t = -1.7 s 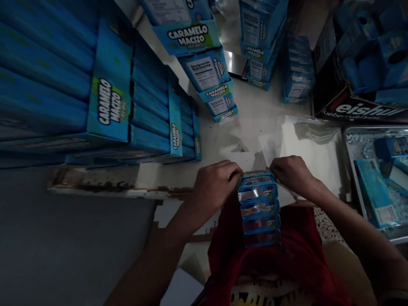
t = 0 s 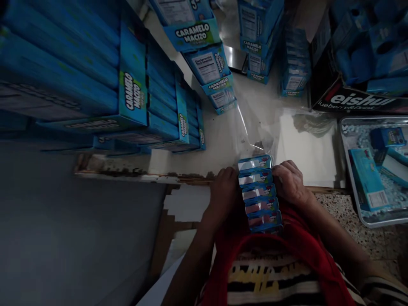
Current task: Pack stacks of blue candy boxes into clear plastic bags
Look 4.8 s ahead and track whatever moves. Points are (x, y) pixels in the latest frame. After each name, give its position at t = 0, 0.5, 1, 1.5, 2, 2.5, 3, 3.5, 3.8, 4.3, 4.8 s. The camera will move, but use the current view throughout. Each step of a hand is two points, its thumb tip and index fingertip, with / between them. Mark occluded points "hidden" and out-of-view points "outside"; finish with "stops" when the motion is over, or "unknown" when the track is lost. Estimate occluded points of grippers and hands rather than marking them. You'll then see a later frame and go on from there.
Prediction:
tray of blue candy boxes: (260, 194) (269, 197) (265, 193) (261, 190) (263, 187) (261, 188) (260, 183) (259, 187) (257, 199) stops
clear plastic bag: (252, 136) (265, 136) (265, 125) (261, 131) (264, 126) (252, 129) (255, 131) (256, 129) (257, 141) (258, 145) (257, 149)
left hand: (240, 180)/(240, 182) (248, 176)/(246, 172) (242, 179)/(244, 180) (242, 165)/(240, 165) (241, 155)/(241, 156) (240, 175)/(241, 172) (241, 171)/(244, 170) unknown
right hand: (276, 174)/(271, 176) (282, 175)/(280, 172) (285, 181)/(282, 179) (277, 171)/(274, 169) (277, 166)/(275, 165) (278, 171)/(275, 171) (277, 161)/(274, 163) (276, 164)/(273, 169) (277, 188)/(276, 195) (278, 183)/(278, 177) (278, 181)/(278, 186)

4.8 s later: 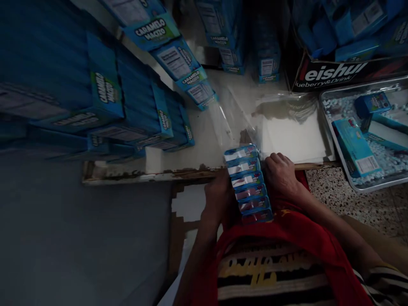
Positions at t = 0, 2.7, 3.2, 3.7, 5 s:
tray of blue candy boxes: (248, 184) (255, 179) (246, 149) (247, 146) (244, 114)
clear plastic bag: (239, 134) (252, 164) (244, 144) (246, 142) (243, 108)
right hand: (265, 162)/(267, 167) (278, 208)/(284, 208) (265, 183)/(263, 160) (265, 176)/(264, 162) (263, 120)/(263, 95)

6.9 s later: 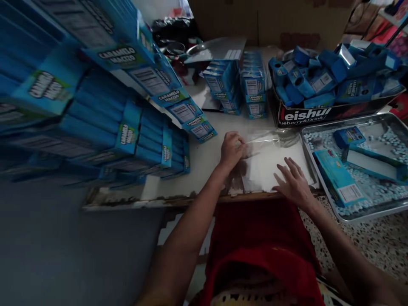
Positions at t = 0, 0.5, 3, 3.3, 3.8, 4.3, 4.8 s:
tray of blue candy boxes: (220, 77) (220, 77) (223, 183) (227, 190) (229, 209) (225, 207) (225, 207)
clear plastic bag: (261, 157) (243, 165) (331, 154) (243, 118) (229, 165) (214, 164) (204, 137)
left hand: (246, 146)/(244, 145) (248, 139)/(246, 133) (223, 212)/(204, 201) (215, 215)/(218, 197) (208, 237)/(218, 217) (207, 152)/(209, 155) (184, 140)/(187, 145)
right hand: (274, 186)/(276, 167) (255, 182)/(253, 169) (312, 160)/(317, 162) (232, 131)/(240, 134) (230, 163)/(234, 161) (217, 157)/(219, 153) (226, 133)/(232, 141)

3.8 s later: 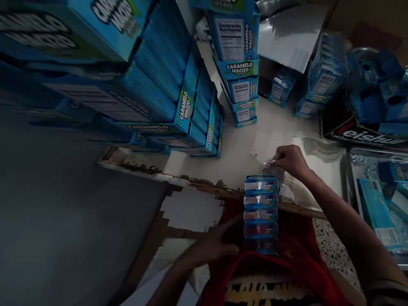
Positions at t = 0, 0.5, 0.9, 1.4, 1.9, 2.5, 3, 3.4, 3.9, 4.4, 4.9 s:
clear plastic bag: (268, 166) (258, 162) (284, 143) (266, 149) (266, 156) (260, 154) (262, 148) (258, 150) (252, 143) (253, 142) (255, 150)
left hand: (239, 241)/(244, 217) (256, 148)/(256, 151) (267, 143)/(265, 147) (256, 164)/(248, 165) (247, 152)/(249, 158) (239, 182)/(240, 184) (237, 184)/(241, 181) (234, 183)/(237, 183) (234, 191)/(231, 191) (239, 190)/(239, 189) (246, 198)/(249, 191)
right hand: (269, 163)/(274, 164) (262, 156)/(265, 152) (308, 146)/(310, 156) (272, 166)/(277, 172) (286, 163)/(281, 167) (277, 175)/(273, 178) (280, 178)/(272, 178) (276, 185)/(272, 187) (277, 186)/(272, 187) (275, 189)/(272, 192) (283, 185)/(281, 189)

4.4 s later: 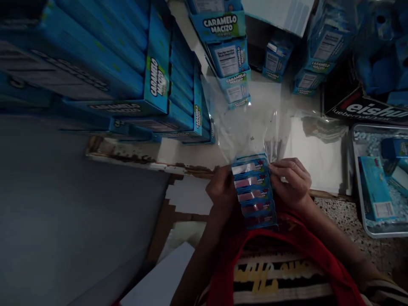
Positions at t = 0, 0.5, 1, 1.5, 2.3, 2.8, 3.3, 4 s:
tray of blue candy boxes: (254, 191) (261, 198) (258, 200) (260, 197) (258, 197) (255, 197) (257, 195) (263, 180)
clear plastic bag: (245, 123) (248, 131) (255, 136) (260, 140) (248, 141) (244, 139) (254, 148) (263, 169)
left hand: (236, 174)/(236, 173) (244, 182)/(246, 175) (241, 180)/(244, 178) (243, 182)/(244, 184) (241, 192)/(239, 200) (239, 186)/(239, 186) (246, 205)/(246, 199) (259, 220)/(251, 202)
right hand: (272, 171)/(269, 175) (281, 167)/(279, 171) (279, 187)/(278, 190) (282, 189)/(279, 192) (280, 186)/(279, 190) (276, 178)/(275, 182) (279, 201)/(280, 203) (275, 221)/(279, 200)

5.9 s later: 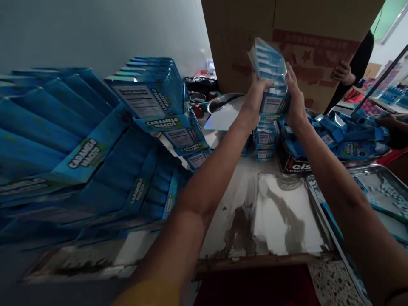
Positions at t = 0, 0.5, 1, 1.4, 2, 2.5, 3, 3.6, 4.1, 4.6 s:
tray of blue candy boxes: (272, 88) (266, 112) stops
clear plastic bag: (270, 78) (266, 107) stops
tray of blue candy boxes: (245, 149) (245, 149) (245, 149) (245, 149) (245, 149) (245, 149) (239, 145) (242, 179) (230, 259) hidden
clear plastic bag: hidden hidden hidden (274, 210) (254, 209) (241, 208) (271, 223) (303, 216) (292, 173) (245, 210)
right hand: (293, 72)/(268, 77) (274, 97)/(274, 100) (276, 110)/(280, 107) (281, 240)/(276, 223) (279, 222)/(279, 212) (247, 231)/(243, 230) (271, 223)/(281, 231) (307, 204)/(309, 214) (272, 180)/(272, 183) (245, 204)/(247, 203)

